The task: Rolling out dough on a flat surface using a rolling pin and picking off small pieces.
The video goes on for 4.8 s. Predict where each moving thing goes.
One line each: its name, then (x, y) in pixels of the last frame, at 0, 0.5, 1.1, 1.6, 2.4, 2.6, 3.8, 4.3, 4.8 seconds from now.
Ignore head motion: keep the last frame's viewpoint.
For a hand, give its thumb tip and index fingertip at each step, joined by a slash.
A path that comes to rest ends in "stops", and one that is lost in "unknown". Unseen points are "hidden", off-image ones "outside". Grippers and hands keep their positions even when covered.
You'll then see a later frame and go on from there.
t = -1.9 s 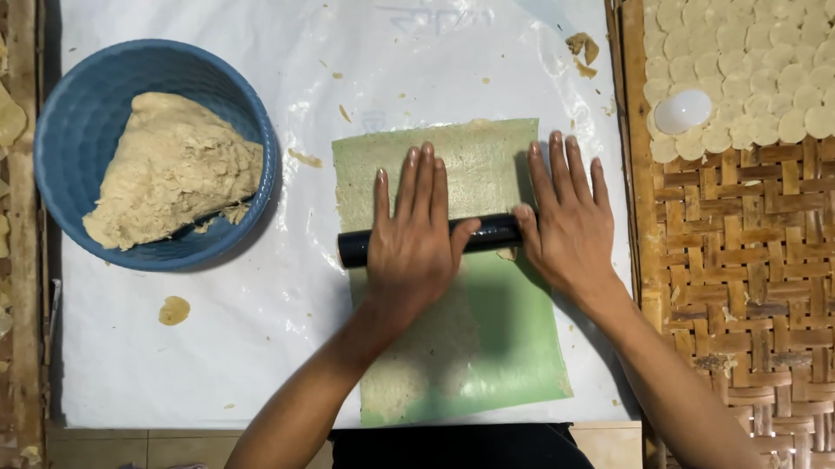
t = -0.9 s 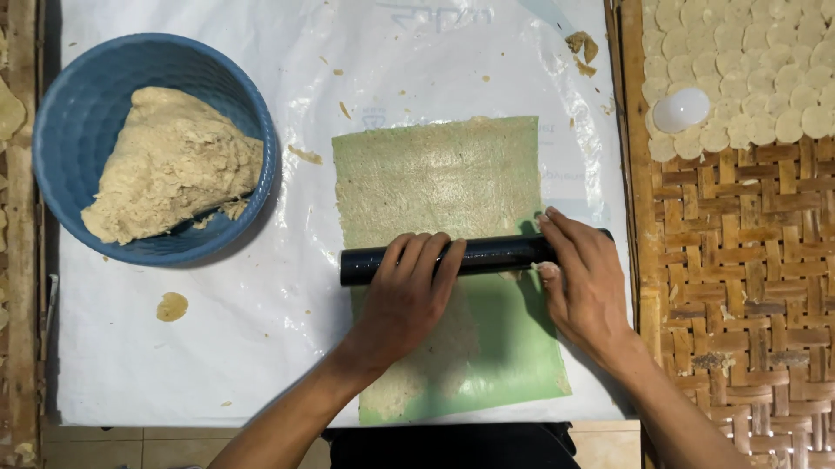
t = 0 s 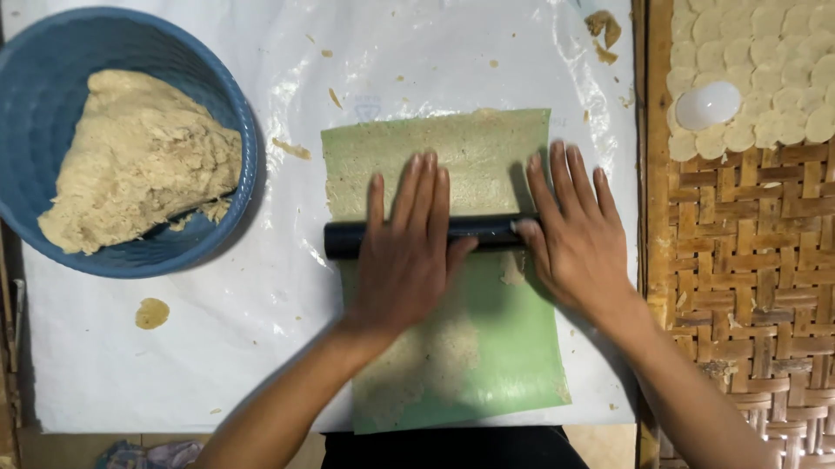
black rolling pin: (467, 233) (468, 218) (480, 312) (478, 256) (486, 307) (483, 310) (496, 289) (466, 208) (402, 91)
green sheet covered with thin dough: (447, 267) (447, 267) (447, 267) (447, 267) (447, 267) (447, 267) (447, 267) (443, 239) (436, 232)
left hand: (478, 235)/(445, 167) (473, 203)/(435, 138) (472, 337)/(462, 294) (478, 225)/(448, 174) (458, 336)/(456, 294) (441, 337)/(464, 297) (473, 350)/(471, 305) (430, 251)/(409, 193) (325, 140)/(353, 121)
right hand: (518, 221)/(530, 158) (522, 200)/(547, 128) (552, 332)/(561, 289) (534, 201)/(542, 156) (546, 344)/(557, 277) (528, 329)/(579, 269) (542, 390)/(561, 301) (511, 374)/(500, 326) (264, 240)/(235, 166)

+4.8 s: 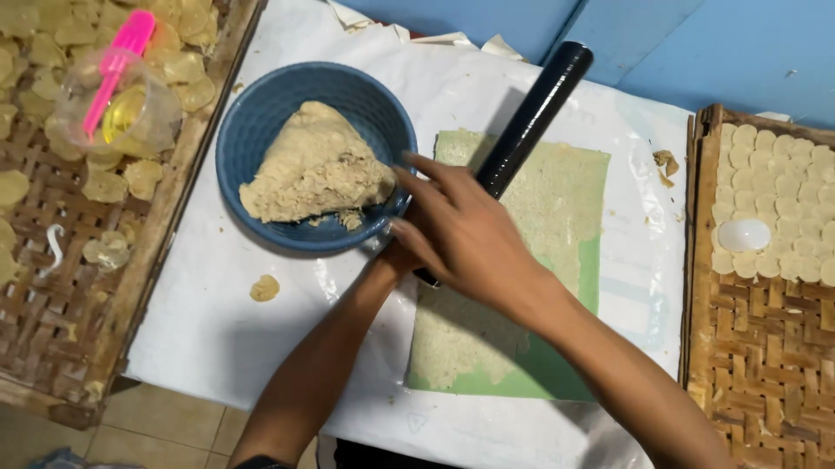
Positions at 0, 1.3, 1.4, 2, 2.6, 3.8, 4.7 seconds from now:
black rolling pin: (502, 165) (467, 155) (470, 154) (469, 159) (471, 165) (518, 220) (519, 234)
small piece of dough: hidden (563, 192) (596, 201) (596, 245) (604, 254) (593, 259) (593, 259)
left hand: (434, 187)/(463, 177) (457, 206)/(444, 167) (457, 205)/(444, 167) (455, 210)/(444, 170) (458, 215)/(447, 173) (479, 247)/(484, 199) (521, 229)/(507, 180)
right hand: (402, 227)/(405, 173) (530, 214)/(541, 186) (568, 222)/(576, 198) (588, 251)/(592, 237) (586, 248)/(583, 236) (588, 274)/(594, 249) (579, 204)/(590, 171)

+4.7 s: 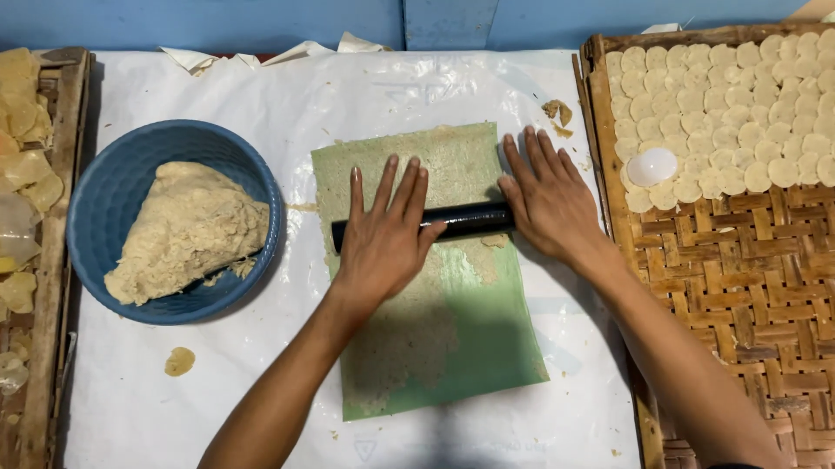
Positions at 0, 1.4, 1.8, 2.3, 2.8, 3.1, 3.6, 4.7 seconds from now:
black rolling pin: (453, 223) (463, 213) (474, 237) (474, 248) (467, 215) (470, 227) (487, 282) (470, 263)
left hand: (446, 219)/(424, 174) (460, 218)/(417, 173) (450, 260)/(455, 223) (441, 256)/(459, 224) (468, 202)/(441, 161) (468, 231)/(439, 174) (461, 318)/(458, 280) (454, 280)/(412, 232)
right hand: (501, 177)/(506, 140) (520, 173)/(528, 127) (549, 228)/(555, 176) (542, 248)/(541, 202) (528, 185)/(534, 150) (527, 213)/(535, 163) (559, 329)/(563, 274) (481, 240)/(476, 191)

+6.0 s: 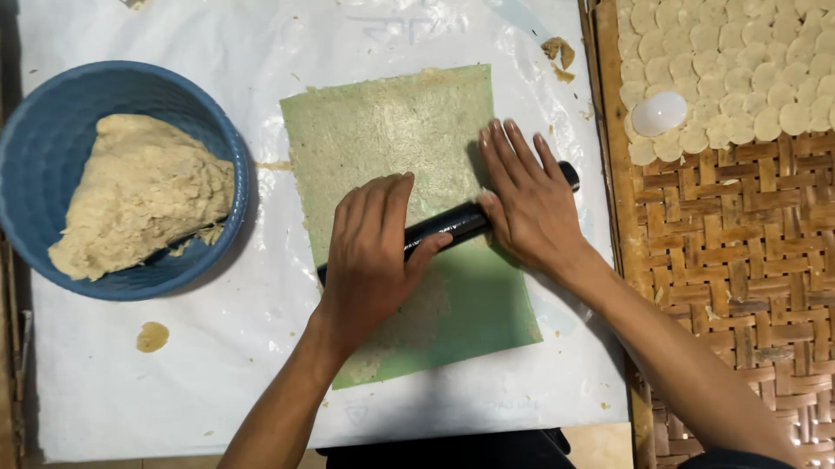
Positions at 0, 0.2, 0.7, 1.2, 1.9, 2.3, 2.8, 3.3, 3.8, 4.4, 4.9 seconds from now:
black rolling pin: (450, 228) (458, 248) (474, 291) (402, 205) (333, 261) (328, 263) (327, 265) (333, 263) (341, 258) (347, 258) (351, 260)
tiny dough scrap: hidden hidden hidden hidden hidden hidden hidden (544, 164) (523, 197) (517, 221) (518, 214)
left hand: (450, 233)/(412, 177) (462, 254)/(423, 197) (474, 311)/(477, 263) (394, 263)/(356, 221) (330, 302)/(312, 258) (326, 303)/(308, 258) (325, 302)/(308, 259) (332, 302)/(314, 256) (338, 299)/(322, 251) (344, 301)/(326, 250) (348, 303)/(329, 252)
right hand: (478, 193)/(485, 133) (501, 250)/(510, 191) (580, 315)/(554, 258) (547, 220)/(523, 187) (544, 205)/(524, 164) (541, 171)/(523, 136) (522, 143)/(509, 107) (542, 165)/(550, 171) (526, 198)/(522, 195) (523, 226)/(527, 221) (534, 225)/(530, 209)

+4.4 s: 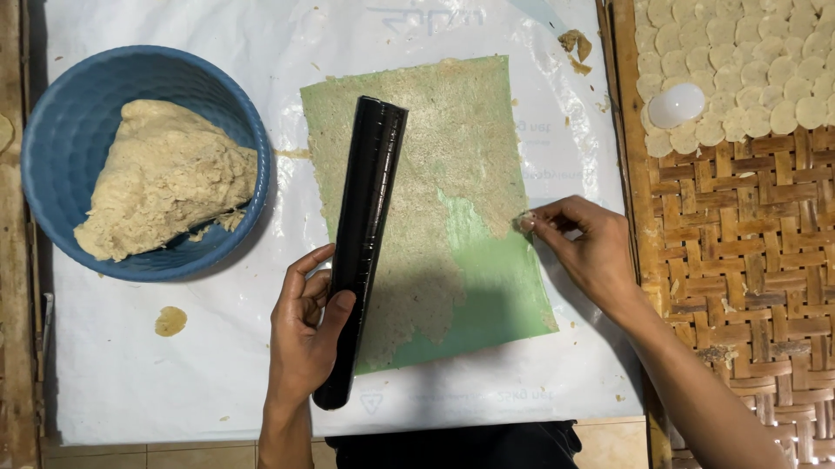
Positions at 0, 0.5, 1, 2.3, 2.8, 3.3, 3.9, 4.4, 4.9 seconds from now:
black rolling pin: (355, 255) (359, 257) (360, 259) (446, 229) (451, 231) (444, 231) (456, 245) (473, 282) (437, 209)
left hand: (352, 298)/(334, 248) (356, 300)/(337, 250) (357, 302)/(339, 251) (433, 261)/(413, 216) (455, 253)/(444, 209) (447, 244)/(443, 194) (477, 295)/(444, 230) (451, 305)/(462, 262) (427, 235)/(418, 195)
right hand: (530, 226)/(534, 222) (542, 225)/(538, 209) (536, 227)/(533, 198) (530, 221)/(525, 210) (561, 240)/(544, 229) (510, 175)/(509, 133) (530, 211)/(545, 150) (578, 268)/(568, 212) (401, 146)/(403, 93)

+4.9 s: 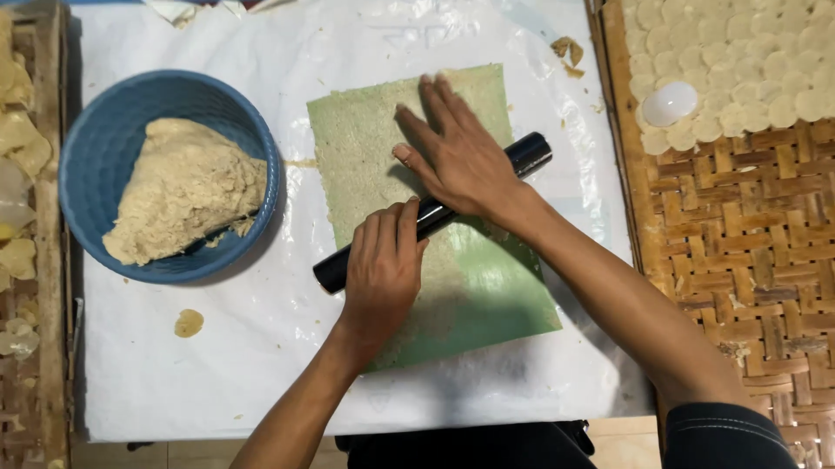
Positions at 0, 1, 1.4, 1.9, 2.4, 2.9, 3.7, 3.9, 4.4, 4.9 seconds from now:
black rolling pin: (433, 214) (469, 262) (449, 237) (491, 299) (421, 242) (372, 252) (354, 254) (359, 257) stops
left hand: (424, 238)/(414, 199) (456, 292)/(449, 247) (449, 271)/(414, 227) (489, 338)/(472, 284) (416, 311)/(375, 258) (383, 313)/(340, 261) (367, 319)/(322, 268) stops
right hand: (398, 155)/(401, 108) (494, 268)/(494, 194) (400, 179)/(408, 120) (530, 333)/(545, 260) (567, 267)/(551, 233) (563, 255)/(545, 214) (564, 211)/(539, 173) (547, 172)/(521, 142) (538, 169)/(547, 162) (514, 173)/(511, 171)

